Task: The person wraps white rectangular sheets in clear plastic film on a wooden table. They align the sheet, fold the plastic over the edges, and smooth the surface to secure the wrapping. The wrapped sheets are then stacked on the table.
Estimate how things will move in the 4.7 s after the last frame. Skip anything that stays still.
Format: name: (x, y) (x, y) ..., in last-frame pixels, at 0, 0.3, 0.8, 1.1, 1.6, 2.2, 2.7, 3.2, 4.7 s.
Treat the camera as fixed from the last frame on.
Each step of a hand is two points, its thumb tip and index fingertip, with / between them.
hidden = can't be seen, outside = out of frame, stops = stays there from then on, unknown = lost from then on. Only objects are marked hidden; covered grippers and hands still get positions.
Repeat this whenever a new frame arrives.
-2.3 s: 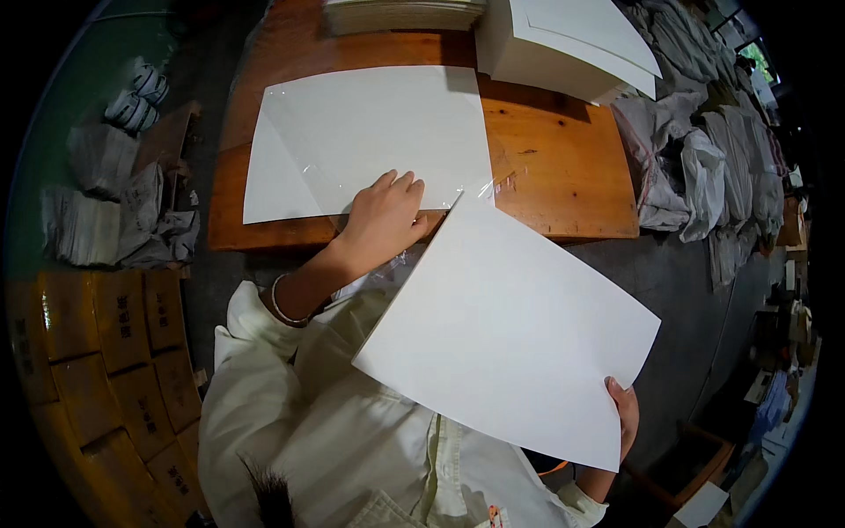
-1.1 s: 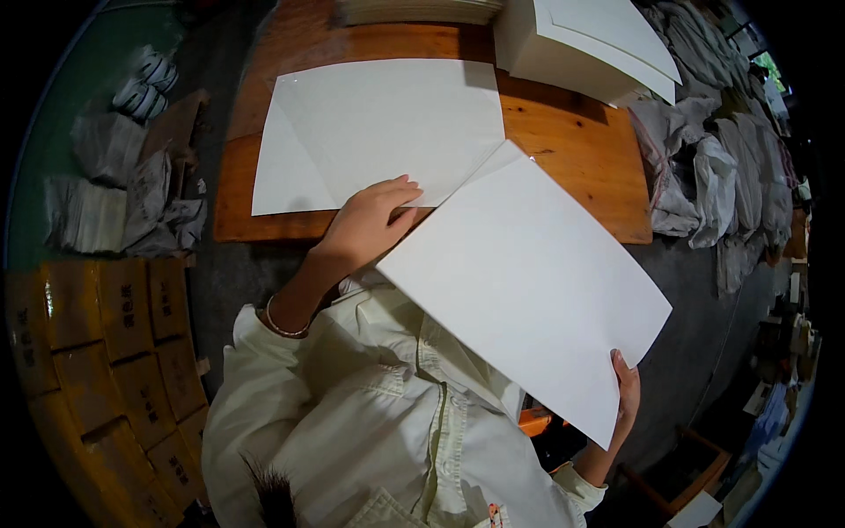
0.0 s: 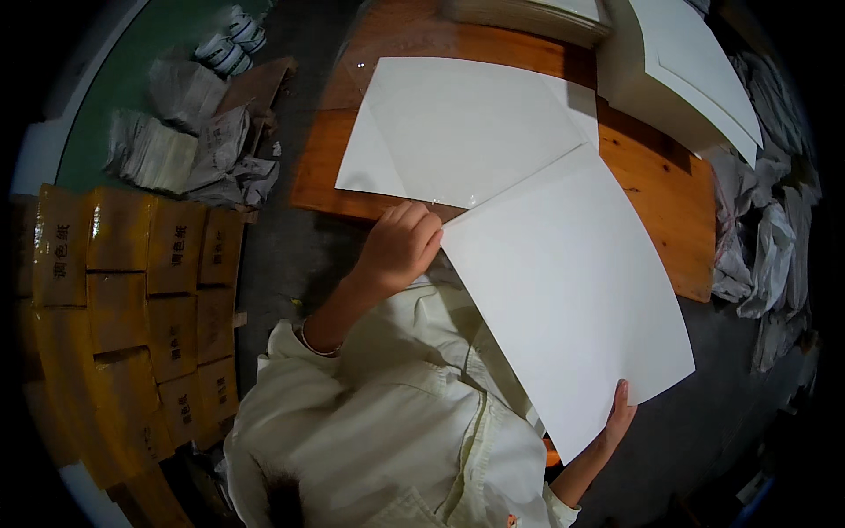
white paper sheet bundle: (581, 290) (563, 267) (550, 260) (547, 255) (561, 242) (535, 197) (528, 185) (496, 149) (512, 130)
clear plastic sleeve: (456, 112) (447, 105) (421, 101) (397, 101) (414, 96) (424, 99) (430, 96) (418, 110) (512, 143)
left hand: (438, 234)/(432, 231) (435, 226)/(426, 227) (414, 182)/(441, 168) (432, 167)/(465, 151) (494, 187)/(522, 178) (489, 190)/(510, 181) (470, 201)/(487, 189) (465, 198)/(479, 186) (498, 280)/(510, 278)
right hand: (624, 382)/(621, 369) (610, 359)/(603, 346) (606, 348)/(591, 341) (607, 370)/(607, 349) (617, 354)/(611, 332) (587, 317)/(602, 292) (595, 293)/(584, 282) (575, 303)/(558, 289) (525, 218)/(514, 216)

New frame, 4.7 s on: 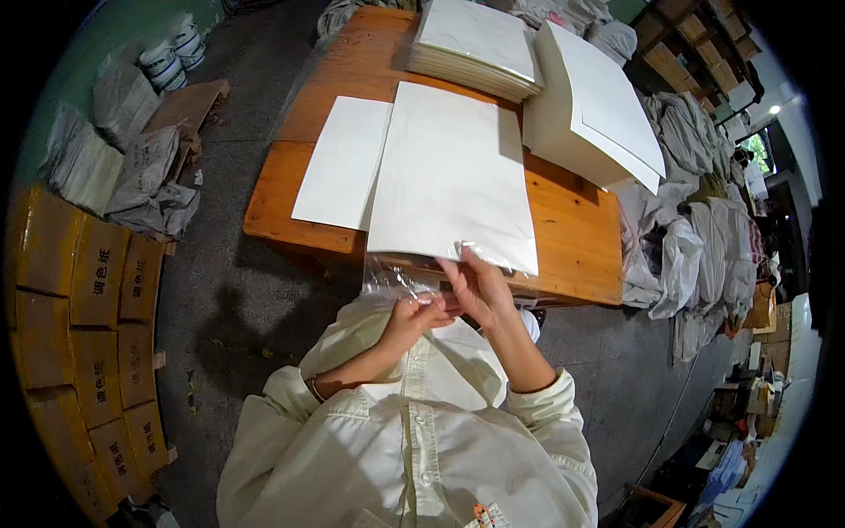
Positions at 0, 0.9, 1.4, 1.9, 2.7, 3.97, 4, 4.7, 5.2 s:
left hand: (444, 299)/(452, 298) (358, 269)/(377, 281) (371, 262)/(375, 277) (362, 244)/(371, 258) (353, 252)/(366, 224) (360, 253)/(359, 249) (360, 251)/(359, 247) (368, 217)/(366, 218) (377, 205)/(374, 203)
right hand: (465, 245)/(456, 244) (389, 288)/(390, 274) (384, 287)/(384, 278) (406, 356)/(406, 347) (529, 306)/(546, 285) (522, 291)/(521, 285) (522, 289)/(522, 284) (533, 261)/(530, 261) (527, 246)/(530, 247)

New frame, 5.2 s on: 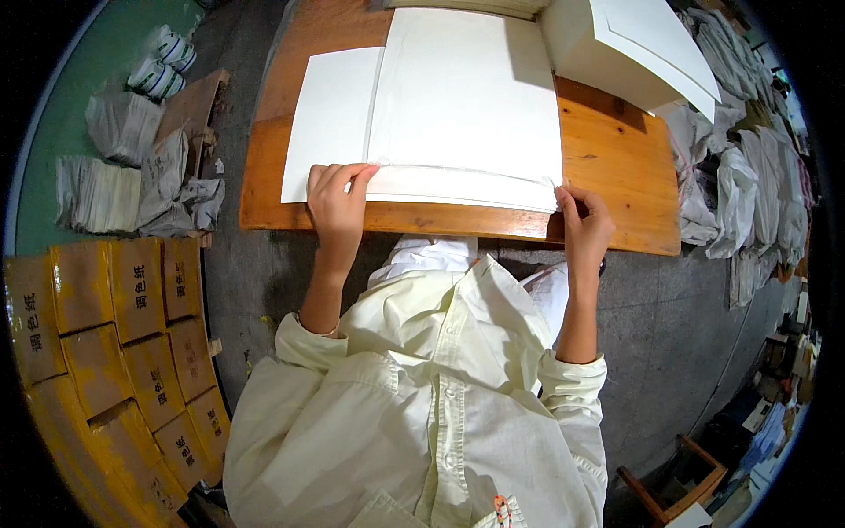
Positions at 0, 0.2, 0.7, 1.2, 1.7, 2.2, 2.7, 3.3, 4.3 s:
white paper sheet bundle: (466, 103) (466, 103) (466, 103) (466, 103) (466, 103) (466, 103) (466, 103) (480, 95) (483, 110)
left hand: (370, 170)/(366, 169) (373, 168)/(367, 168) (374, 167)/(360, 165) (385, 181)/(401, 165) (397, 185)/(374, 164) (477, 201)/(476, 150) (435, 186)/(399, 132) (486, 192)/(483, 143) (347, 150)/(323, 118)
right hand: (564, 191)/(567, 191) (562, 192)/(569, 191) (562, 182)/(567, 187) (555, 186)/(557, 177) (563, 191)/(564, 178) (502, 186)/(527, 157) (530, 186)/(553, 168) (539, 175)/(528, 171) (512, 196)/(508, 183)

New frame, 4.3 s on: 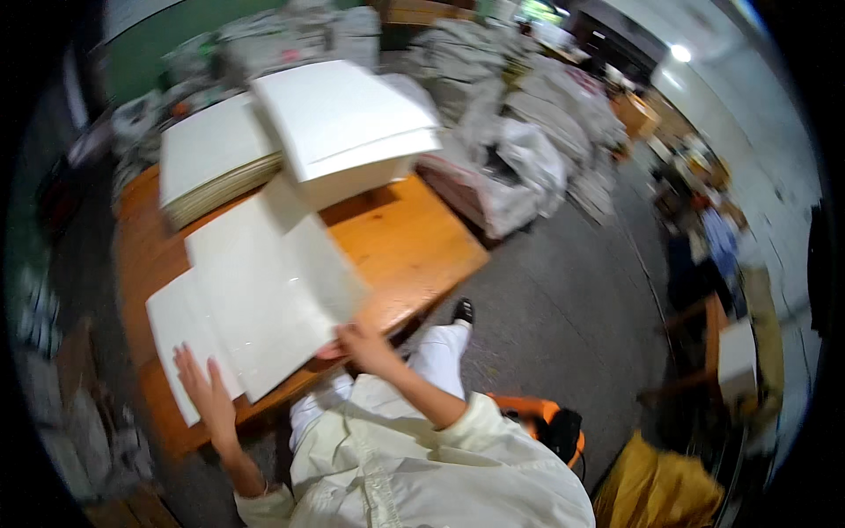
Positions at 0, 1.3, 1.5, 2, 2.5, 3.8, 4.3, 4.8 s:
white paper sheet bundle: (275, 284) (217, 141) (212, 147) (217, 155) stops
clear plastic sleeve: (275, 284) (216, 142) (211, 148) (217, 155) stops
thin stack of loose white sheets: (182, 330) (182, 330) (182, 330) (182, 330) (182, 330) (240, 317) stops
right hand: (333, 328)/(327, 320) (267, 150)/(268, 157) (264, 155)/(265, 169) (334, 269)/(340, 247) (350, 279)/(350, 259) (357, 320)/(341, 273) (345, 317)/(341, 274) (352, 315)/(346, 270)

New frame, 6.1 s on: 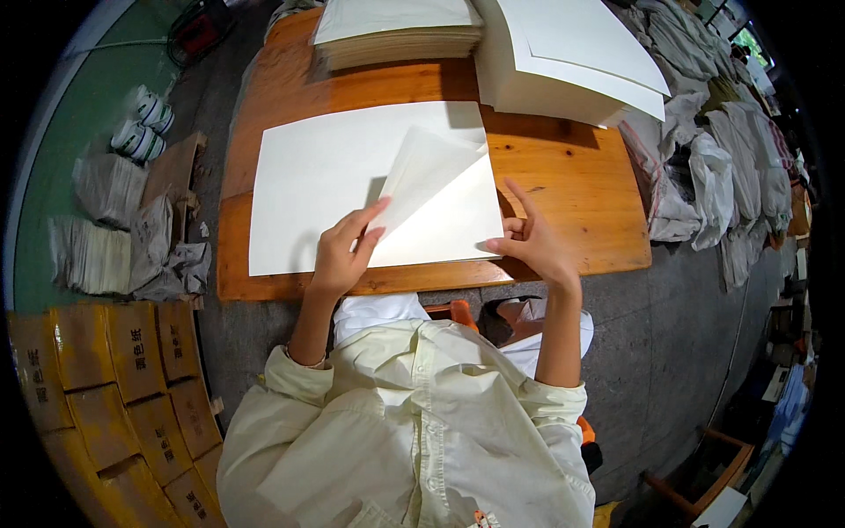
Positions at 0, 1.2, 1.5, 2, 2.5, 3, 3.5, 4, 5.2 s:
left hand: (378, 233)/(382, 199) (389, 236)/(388, 200) (403, 260)/(409, 220) (382, 230)/(391, 204) (409, 267)/(412, 221) (393, 241)/(403, 215) (407, 267)/(409, 225) (407, 259)/(406, 219) (387, 237)/(401, 220)
right hand: (487, 240)/(504, 189) (483, 243)/(500, 189) (484, 240)/(501, 189) (489, 243)/(503, 190) (495, 237)/(502, 190) (519, 203)/(518, 182) (511, 204)/(517, 179) (514, 219)/(525, 193) (493, 242)/(501, 194)

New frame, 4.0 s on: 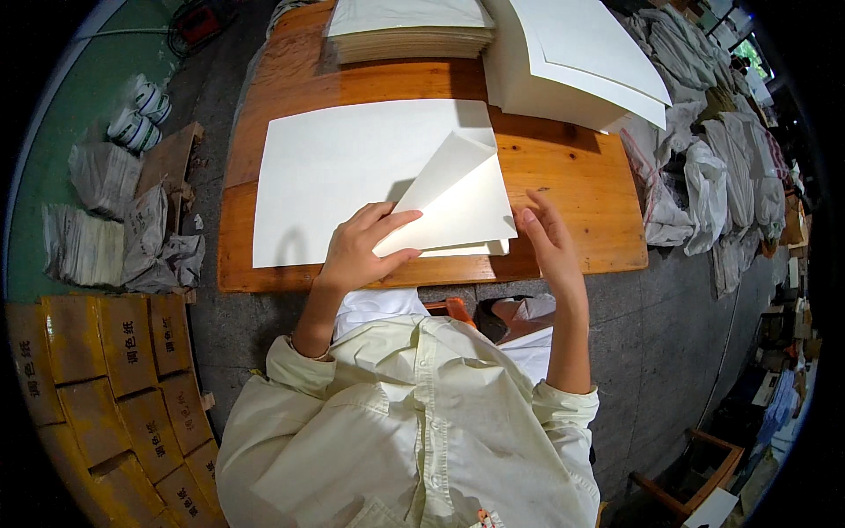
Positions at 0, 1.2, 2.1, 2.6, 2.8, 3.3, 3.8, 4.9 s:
left hand: (415, 253)/(416, 214) (395, 231)/(411, 214) (411, 244)/(424, 221) (382, 220)/(410, 205) (385, 223)/(414, 211) (417, 260)/(423, 224) (391, 223)/(415, 201) (404, 238)/(419, 213)
right hand: (521, 218)/(530, 192) (500, 239)/(507, 193) (501, 227)/(506, 195) (510, 224)/(516, 191) (519, 216)/(526, 190) (495, 238)/(516, 187) stops

